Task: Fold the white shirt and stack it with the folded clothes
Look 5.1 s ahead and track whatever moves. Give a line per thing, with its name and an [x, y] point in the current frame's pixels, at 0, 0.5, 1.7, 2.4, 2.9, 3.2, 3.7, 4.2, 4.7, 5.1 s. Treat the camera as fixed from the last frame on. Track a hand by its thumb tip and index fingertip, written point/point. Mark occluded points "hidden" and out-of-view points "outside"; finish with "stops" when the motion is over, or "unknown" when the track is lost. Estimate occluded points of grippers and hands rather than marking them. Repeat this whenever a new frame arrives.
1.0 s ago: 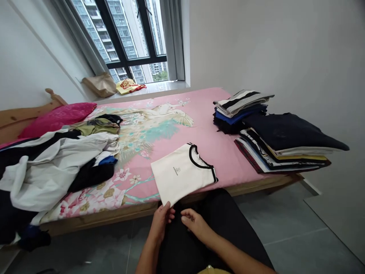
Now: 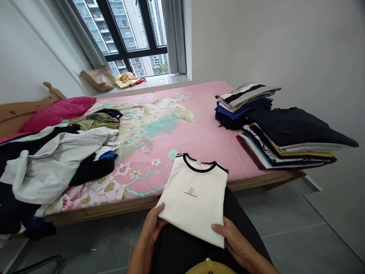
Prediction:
white T-shirt with black collar: [194, 198] [210, 221] [192, 161] stops
left hand: [166, 204]/[167, 202] [169, 239]/[179, 221] [184, 171]/[189, 166] [178, 162]/[173, 154] [176, 150]/[172, 145] [178, 148]/[172, 143] [170, 183]/[167, 172] [190, 174]/[186, 163] [174, 178]/[170, 177] [180, 176]/[178, 178]
right hand: [214, 224]/[205, 212] [255, 233]/[237, 217] [205, 164]/[198, 162] [196, 159]/[196, 151] [202, 145]/[205, 139] [200, 143]/[202, 137] [222, 173]/[222, 163] [203, 169]/[202, 160] [222, 176]/[222, 176] [219, 173]/[219, 176]

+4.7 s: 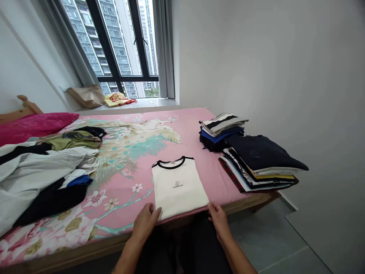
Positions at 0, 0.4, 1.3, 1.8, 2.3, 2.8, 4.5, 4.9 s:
white T-shirt with black collar: [179, 188] [179, 188] [179, 190] [182, 194] [242, 168] [258, 144] [260, 147] [260, 147]
left hand: [158, 207]/[153, 207] [165, 205]/[163, 207] [161, 196]/[162, 196] unknown
right hand: [207, 203]/[208, 203] [204, 199]/[205, 203] [199, 186]/[199, 189] [212, 187]/[208, 187] [298, 151]/[273, 147] [290, 140]/[285, 142] [299, 161]/[292, 147] [271, 158]/[265, 151]

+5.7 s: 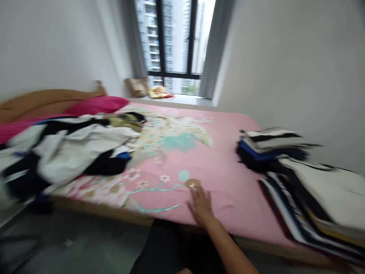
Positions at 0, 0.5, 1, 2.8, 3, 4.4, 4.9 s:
plain white shirt: [80, 150] [80, 150] [80, 150] hidden hidden outside [224, 260]
right hand: [189, 202]/[191, 189] [189, 206]/[191, 196] [189, 204]/[190, 195] [197, 197]/[197, 193] [198, 196]/[197, 194] outside unknown

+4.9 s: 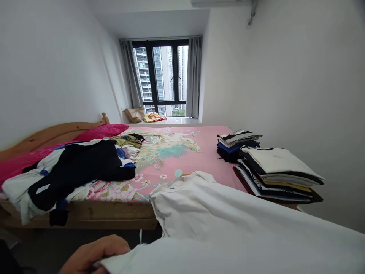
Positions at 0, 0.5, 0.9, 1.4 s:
plain white shirt: [189, 172] [189, 158] [192, 163] [197, 211]

